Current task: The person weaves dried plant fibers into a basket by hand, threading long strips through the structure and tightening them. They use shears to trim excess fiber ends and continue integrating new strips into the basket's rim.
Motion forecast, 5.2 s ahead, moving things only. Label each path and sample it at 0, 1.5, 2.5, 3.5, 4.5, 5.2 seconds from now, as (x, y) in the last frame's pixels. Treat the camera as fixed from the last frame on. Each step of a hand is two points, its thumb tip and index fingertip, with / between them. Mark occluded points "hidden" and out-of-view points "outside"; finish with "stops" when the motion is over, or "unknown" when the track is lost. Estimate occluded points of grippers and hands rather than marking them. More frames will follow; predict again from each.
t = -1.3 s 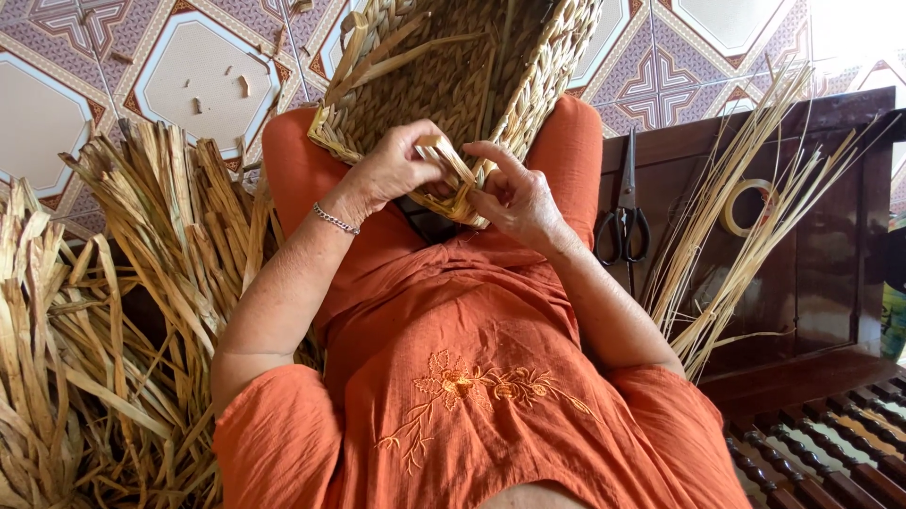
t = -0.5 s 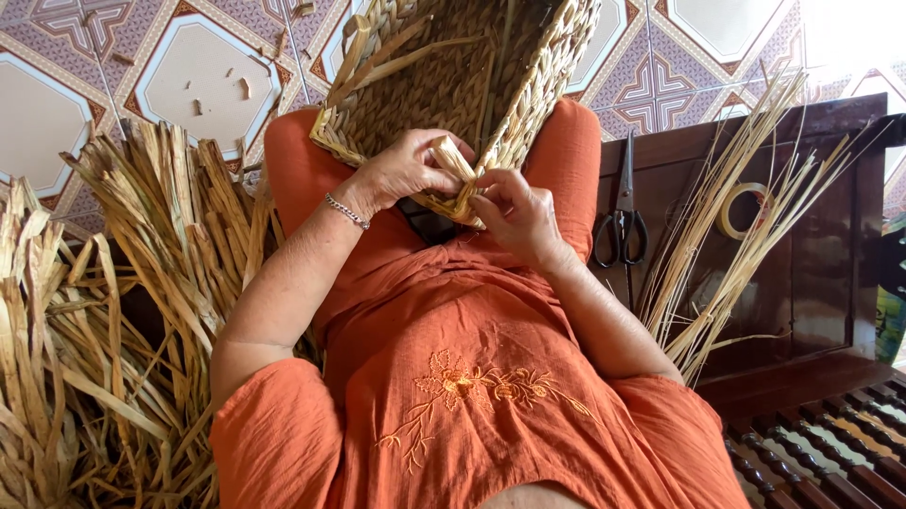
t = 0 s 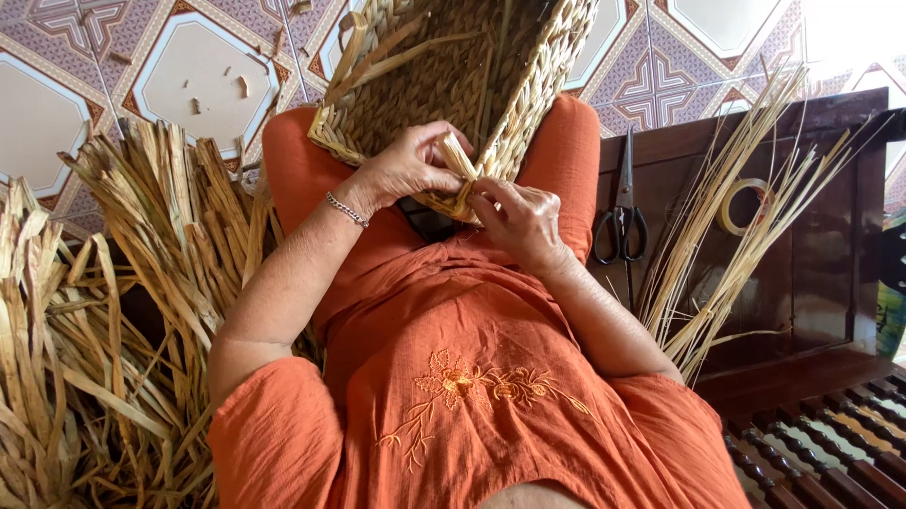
flat dried fiber weaving strip: (456, 156) (496, 234) (487, 259) (433, 158) (447, 161) (445, 168)
left hand: (462, 184)/(469, 152) (475, 203)/(464, 181) (479, 231)/(464, 188) (401, 135)/(407, 121) (463, 182)/(455, 164) (458, 189)/(457, 171)
right hand: (472, 195)/(476, 189) (490, 213)/(486, 205) (479, 231)/(481, 247) (469, 196)/(465, 141) (472, 191)/(475, 185) (472, 195)/(473, 186)

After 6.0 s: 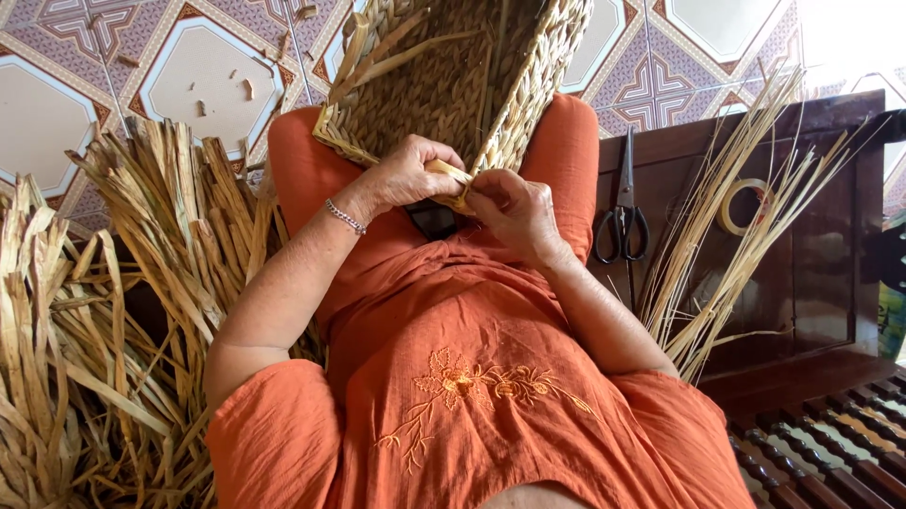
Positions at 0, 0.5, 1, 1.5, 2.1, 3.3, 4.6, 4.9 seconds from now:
rectangular woven basket: (453, 81) (453, 81) (451, 79) (445, 81) (448, 78) (447, 79) (436, 107) (452, 105)
flat dried fiber weaving strip: (447, 170) (449, 173) (448, 168) (451, 166) (453, 165) (483, 200) (474, 83) (508, 94)
left hand: (460, 188)/(463, 181) (458, 191)/(461, 165) (459, 184)/(465, 178) (459, 185)/(460, 176) (463, 180)/(465, 173) (478, 195)/(462, 176) (457, 78)/(475, 81) (472, 90)/(510, 93)
right hand: (471, 194)/(474, 181) (483, 190)/(484, 194) (478, 187)/(480, 177) (477, 188)/(477, 177) (479, 185)/(483, 180) (491, 214)/(501, 235) (526, 140)/(534, 104) (569, 134)/(573, 95)

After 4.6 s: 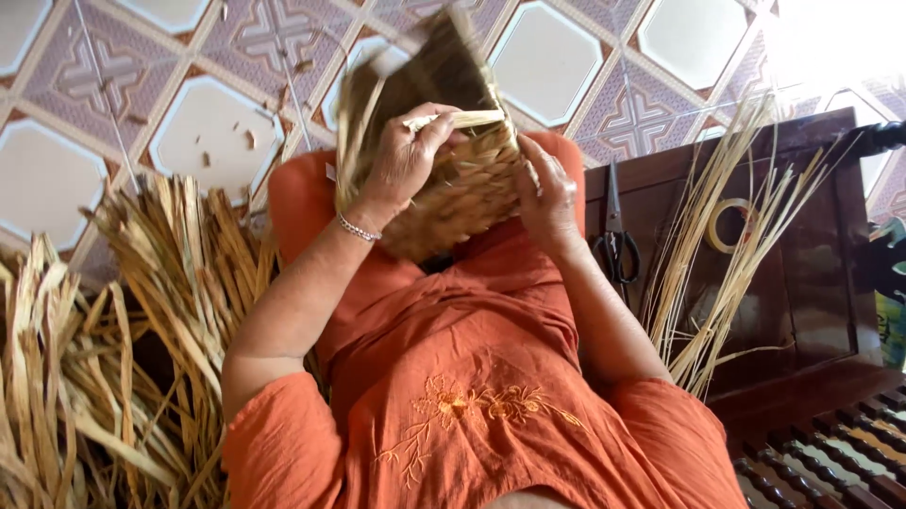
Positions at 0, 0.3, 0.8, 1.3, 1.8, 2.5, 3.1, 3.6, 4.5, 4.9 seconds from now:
rectangular woven basket: (432, 141) (445, 139) (462, 139) stops
flat dried fiber weaving strip: (464, 119) (495, 127) (513, 147) (535, 134) (541, 142) (540, 144) (541, 157) (583, 209) (561, 208) (527, 150)
left hand: (449, 115)/(466, 116) (462, 126)/(498, 126) (491, 160)/(490, 135) (522, 133)/(528, 126) (533, 158)/(533, 142) (542, 167)/(550, 148) (541, 193)/(553, 139) (535, 190)/(547, 161) (554, 198)/(563, 180) (537, 156)/(543, 139)
right hand: (518, 166)/(523, 133) (556, 159)/(557, 124) (538, 178)/(552, 152) (543, 176)/(554, 157) (544, 182)/(574, 171) (541, 187)/(562, 180) (554, 187)/(562, 189) (607, 244)/(620, 247) (574, 221)/(572, 243) (555, 202)/(567, 180)

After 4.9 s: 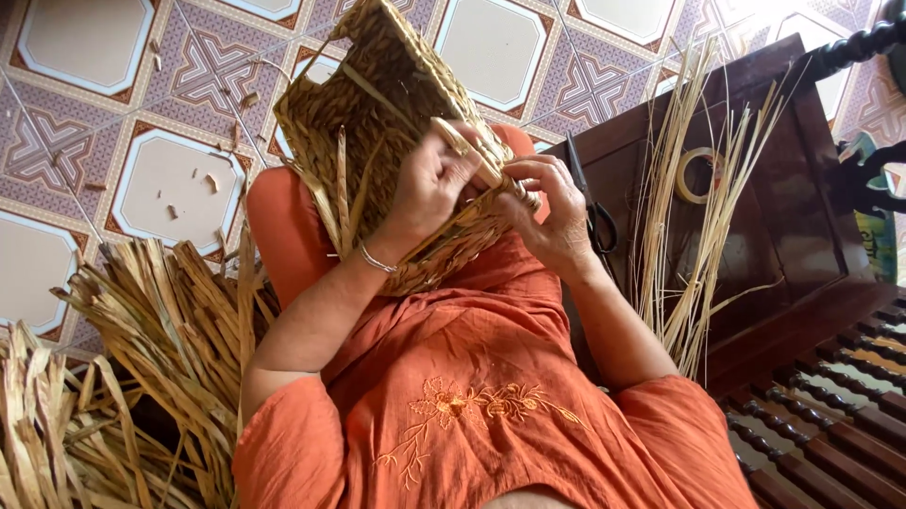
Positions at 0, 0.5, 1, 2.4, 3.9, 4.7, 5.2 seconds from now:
flat dried fiber weaving strip: (466, 151) (482, 171) (481, 174) (481, 176) (479, 186) stops
left hand: (476, 155)/(479, 137) (464, 143)/(451, 138) (475, 174)/(480, 166) (479, 192)/(483, 163) (456, 180)/(464, 166) (471, 195)/(477, 183) (471, 192)/(476, 184)
right hand: (500, 195)/(508, 172) (496, 197)/(514, 176) (497, 194)/(515, 172) (501, 200)/(506, 200) (474, 209)/(489, 173) (481, 204)/(503, 193) (482, 206)/(488, 204)

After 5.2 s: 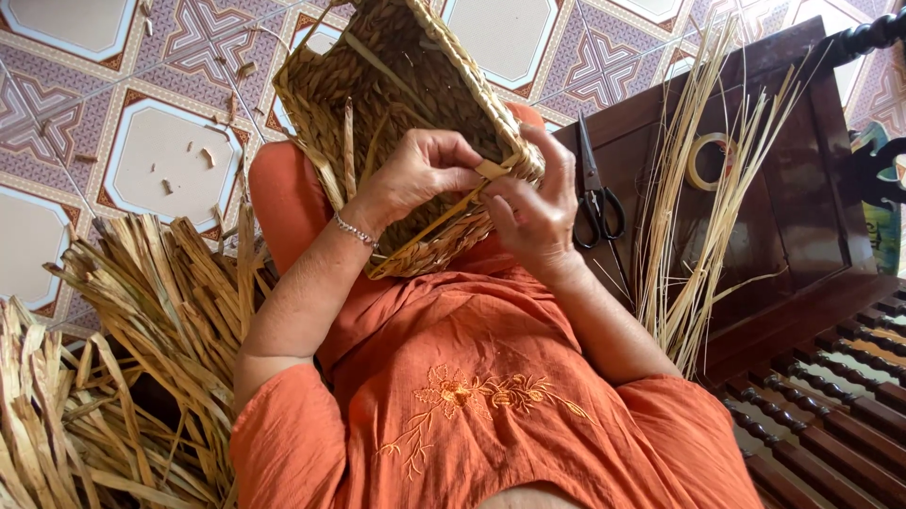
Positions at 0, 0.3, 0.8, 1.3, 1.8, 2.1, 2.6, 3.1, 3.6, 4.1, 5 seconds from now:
rectangular woven basket: (402, 136) (402, 134) (409, 131) (399, 132) (400, 134) (403, 135) (405, 139) (399, 132) (391, 140) (401, 143) (350, 138)
flat dried fiber weaving strip: (490, 170) (496, 174) (486, 198) (481, 182) (479, 185) (482, 184) (483, 190) hidden hidden hidden hidden
left hand: (477, 176)/(482, 168) (484, 182)/(481, 161) (492, 211)/(484, 189) (468, 172)/(476, 160) (467, 179)/(473, 169) (470, 184)/(482, 179) (473, 191)/(483, 186) (471, 211)/(476, 178) (474, 209)/(483, 190) (270, 105)/(230, 82) (186, 198)/(178, 178)
right hand: (489, 190)/(495, 188) (489, 199)/(490, 198) (484, 207)/(488, 212) (480, 192)/(514, 145) (489, 192)/(523, 149) (492, 191)/(524, 148) (488, 195)/(519, 174) (491, 200)/(493, 199) (501, 180)/(527, 148) (524, 162)/(525, 124) (493, 38)/(472, 27)

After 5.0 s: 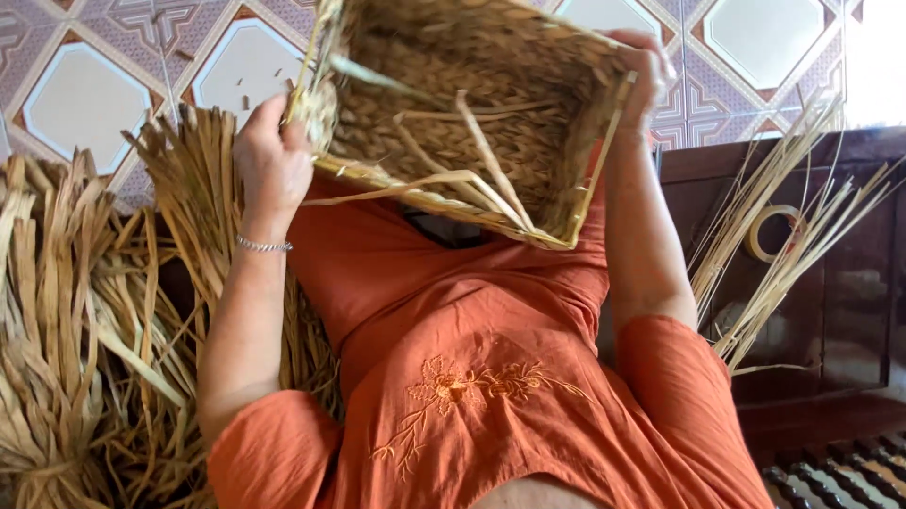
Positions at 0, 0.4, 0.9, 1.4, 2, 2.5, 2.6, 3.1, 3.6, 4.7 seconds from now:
rectangular woven basket: (460, 113) (440, 93) (449, 86) (456, 99) stops
black shears: (708, 266) (708, 266) (708, 266) (664, 236) (687, 273) (624, 243) (623, 237) (618, 236) (623, 216) (616, 196)
bunch of loose fiber ends: (481, 170) (481, 170) (481, 170) (506, 158) (506, 160) (514, 168) (518, 168) (511, 138) (483, 161) (480, 87)
left hand: (290, 123)/(289, 102) (298, 144)/(290, 127) (308, 120)/(290, 90) (522, 184)/(528, 149) (507, 179)/(499, 167) (526, 168)/(513, 166) (528, 170)/(514, 168) (520, 145)/(509, 150) (483, 189)/(478, 182) (491, 111)/(483, 105)
right hand: (634, 57)/(618, 39) (591, 17)/(579, 9) (647, 151)/(653, 158) (641, 261)/(663, 249) (683, 274)/(685, 236) (608, 266)/(623, 209) (607, 261)/(620, 206) (613, 255)/(616, 229) (624, 252)/(629, 218) (620, 251)/(615, 218)

